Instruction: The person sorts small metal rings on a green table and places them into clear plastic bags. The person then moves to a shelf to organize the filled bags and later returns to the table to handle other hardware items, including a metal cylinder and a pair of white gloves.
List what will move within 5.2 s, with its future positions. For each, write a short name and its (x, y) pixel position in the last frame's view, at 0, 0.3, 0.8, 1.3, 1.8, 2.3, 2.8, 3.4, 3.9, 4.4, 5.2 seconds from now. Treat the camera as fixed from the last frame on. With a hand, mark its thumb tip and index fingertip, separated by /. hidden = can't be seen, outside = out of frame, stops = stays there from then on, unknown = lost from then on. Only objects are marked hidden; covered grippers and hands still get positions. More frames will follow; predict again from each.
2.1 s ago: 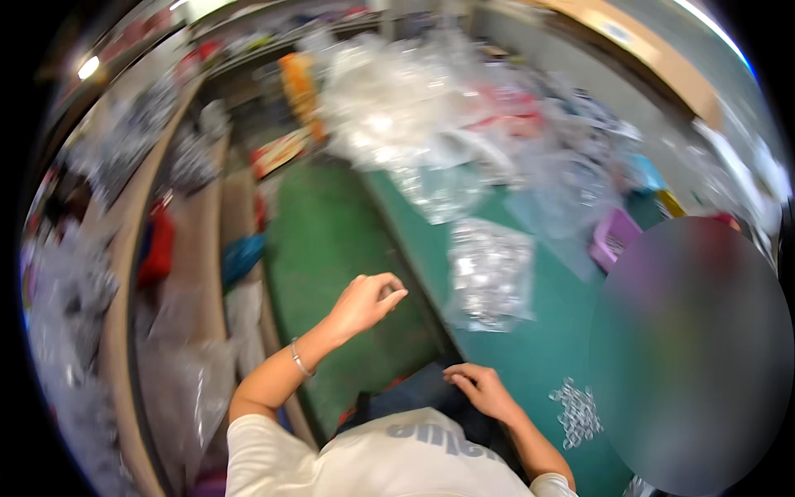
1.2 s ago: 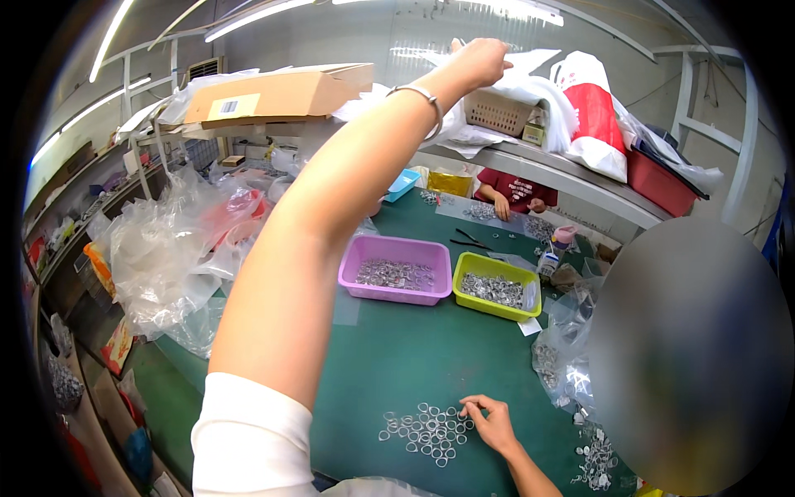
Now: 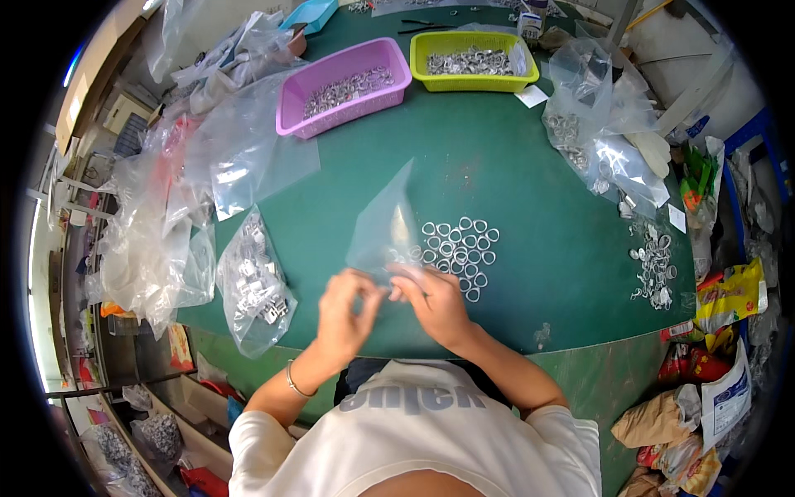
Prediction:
small clear plastic bag: (385, 230) (317, 211) (339, 217) stops
large bunch of metal rings: (460, 253) (460, 253) (460, 253) (448, 256) (451, 251) (451, 251) (451, 251) (436, 370) (439, 368) stops
left hand: (379, 291)/(370, 290) (290, 253)/(287, 248) (388, 326)/(392, 314) (452, 333)/(487, 350) (450, 333)/(476, 341) (444, 338)/(469, 348) stops
right hand: (404, 280)/(397, 268) (411, 295)/(408, 274) (474, 308)/(481, 267) (467, 341)/(471, 306) (451, 381)/(444, 360) (443, 347)/(435, 315) (450, 383)/(440, 351) (451, 385)/(440, 352) (435, 334)/(430, 294) (454, 293)/(453, 260) (457, 382)/(451, 363)

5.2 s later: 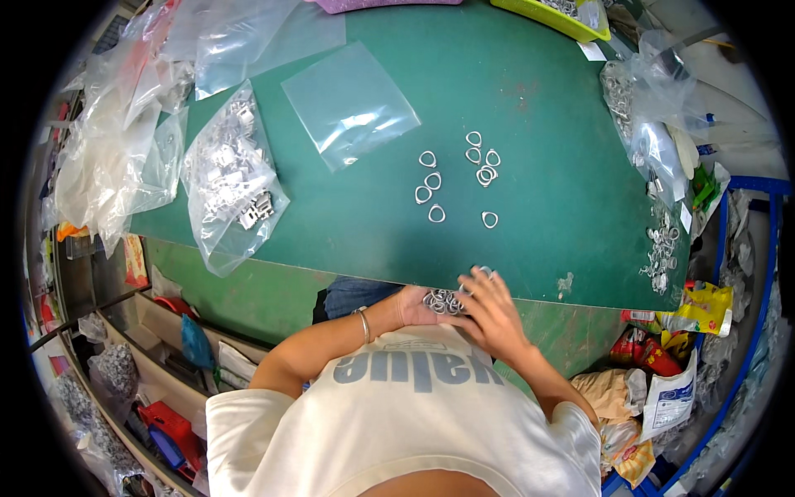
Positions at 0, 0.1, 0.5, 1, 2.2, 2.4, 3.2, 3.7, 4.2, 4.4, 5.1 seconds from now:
small clear plastic bag: (350, 106) (350, 106) (350, 106) (350, 106) (350, 106) (350, 106) (350, 106) (350, 106) (350, 106) (357, 97) (365, 118)
large bunch of metal rings: (443, 301) (440, 301) (436, 301) (443, 303) (436, 311) (432, 316) (434, 308) (430, 314) (382, 253) (376, 249) (375, 186)
left hand: (447, 266)/(470, 280) (446, 266)/(468, 281) (442, 268)/(465, 284) (452, 271)/(476, 288) (449, 298)/(459, 302) (444, 310)/(452, 309) (447, 287)/(459, 303) (449, 282)/(461, 300) (377, 222)/(393, 232) (367, 216)/(384, 222) (348, 156)/(366, 144)
right hand: (462, 318)/(461, 296) (456, 328)/(453, 306) (453, 323)/(450, 286) (462, 211)/(466, 172) (468, 251)/(468, 233) (489, 219)/(488, 200) (483, 311)/(483, 309) (450, 311)/(450, 305) (396, 151)/(385, 134) (391, 137)/(384, 129) (376, 159)/(372, 157)

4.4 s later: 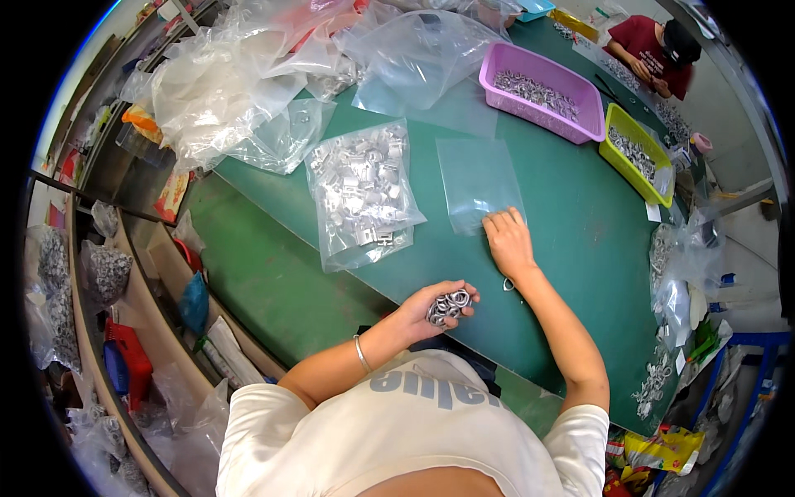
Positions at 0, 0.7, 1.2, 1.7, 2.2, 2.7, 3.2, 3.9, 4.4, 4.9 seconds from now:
small clear plastic bag: (479, 185) (497, 212) (490, 190) (467, 184) (467, 184) (467, 173) (498, 202) (299, 287) (249, 284) (232, 255)
large bunch of metal rings: (448, 307) (468, 260) (491, 211) (485, 194) (485, 194) (485, 180) (427, 228) (311, 329) (280, 309) (248, 281)
three metal rings: (508, 285) (508, 285) (508, 285) (518, 274) (480, 242) (434, 206) hidden hidden hidden hidden
left hand: (460, 280)/(469, 290) (468, 231)/(479, 227) (482, 168)/(490, 165) (459, 275)/(468, 267) (449, 335)/(461, 345) (436, 190)/(442, 183) (465, 205)/(472, 178) (232, 281)/(277, 272) (189, 266)/(229, 237) (213, 284)/(231, 279)
right hand: (490, 229)/(487, 220) (492, 245)/(490, 242) (508, 205)/(507, 203) (512, 270)/(522, 246) (448, 364)/(445, 338) (470, 196)/(476, 185) (534, 177)/(530, 173) (342, 300)/(302, 235) (256, 263)/(263, 276) (243, 219)/(260, 246)

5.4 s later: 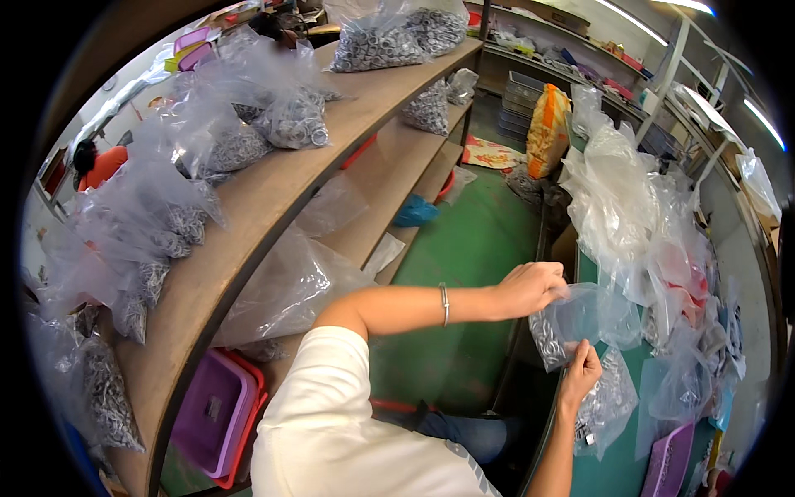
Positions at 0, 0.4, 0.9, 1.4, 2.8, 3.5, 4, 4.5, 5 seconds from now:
small clear plastic bag: (565, 323) (486, 89) (345, 72) hidden (327, 63) (312, 69) (323, 74) (329, 73) (310, 76)
large bunch of metal rings: (548, 340) (480, 100) (343, 95) hidden hidden hidden hidden hidden hidden
left hand: (556, 287)/(558, 286) (456, 60)/(459, 60) (310, 56)/(304, 63) (345, 40)/(347, 19) (339, 79)/(317, 64) (321, 76)/(312, 74) (326, 80)/(326, 81) (346, 71)/(335, 70) (325, 72)/(316, 74)
right hand: (581, 342)/(566, 348) (555, 371)/(549, 370) (537, 391)/(533, 391) (526, 401)/(522, 400) (535, 430)/(537, 427) stops

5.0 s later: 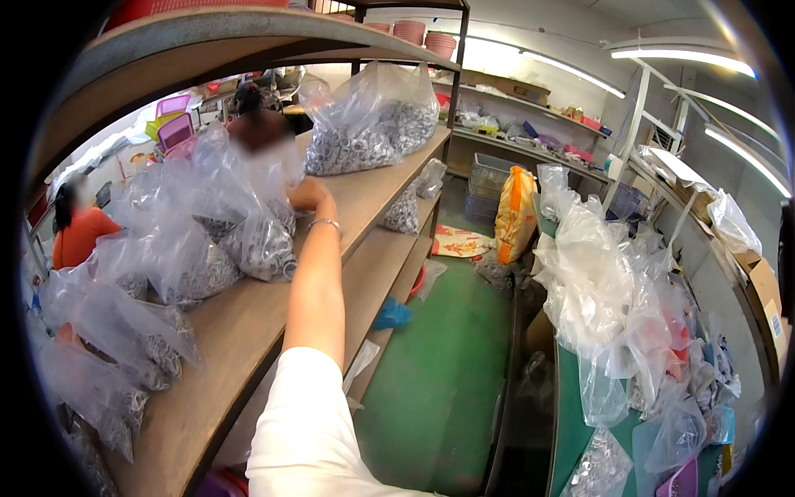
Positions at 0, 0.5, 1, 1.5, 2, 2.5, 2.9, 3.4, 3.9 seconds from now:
small clear plastic bag: (286, 180) (311, 192) (305, 183) (289, 183) hidden hidden hidden hidden hidden
large bunch of metal rings: hidden (319, 202) (304, 195) (291, 188) hidden hidden hidden hidden hidden
left hand: (301, 176)/(292, 176) (304, 143)/(293, 143) (300, 157)/(291, 158) (275, 158)/(255, 161) (404, 139)/(377, 130) (651, 480)/(664, 478) unknown

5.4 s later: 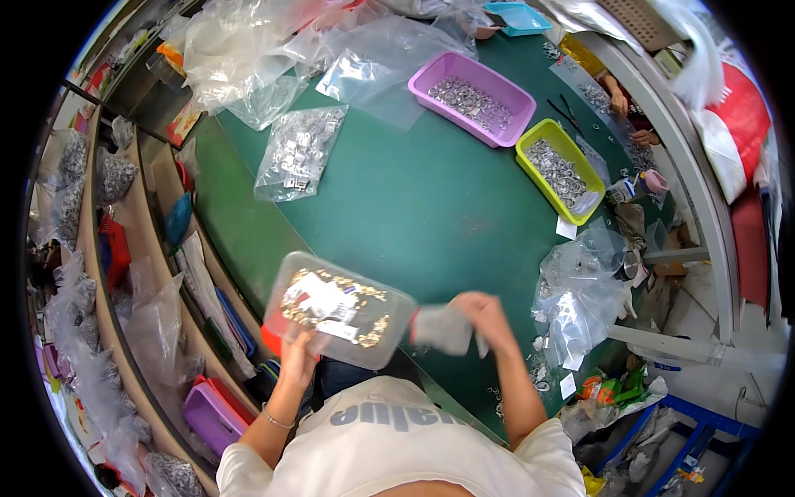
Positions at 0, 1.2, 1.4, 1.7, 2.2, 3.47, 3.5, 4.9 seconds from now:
clear plastic tub of scraps: (338, 309) (345, 314) (344, 313) (342, 314) (346, 315) (337, 306) (337, 306) (291, 323)
white glove with red cuff: (447, 328) (479, 191) (477, 189) (481, 183) (427, 228) (357, 314) (358, 311) (610, 361)
left hand: (313, 331)/(309, 310) (334, 319)/(338, 310) (334, 318)/(337, 309) (332, 321)/(336, 311) (333, 321)/(338, 311) (333, 318)/(338, 314) (332, 318)/(338, 314) (270, 330)/(278, 324)
right hand: (465, 301)/(460, 303) (494, 211)/(500, 200) (495, 201)/(498, 191) (479, 189)/(484, 172) (419, 241)/(431, 221) (361, 330)/(351, 319) (368, 328)/(358, 316) (592, 364)/(601, 359)

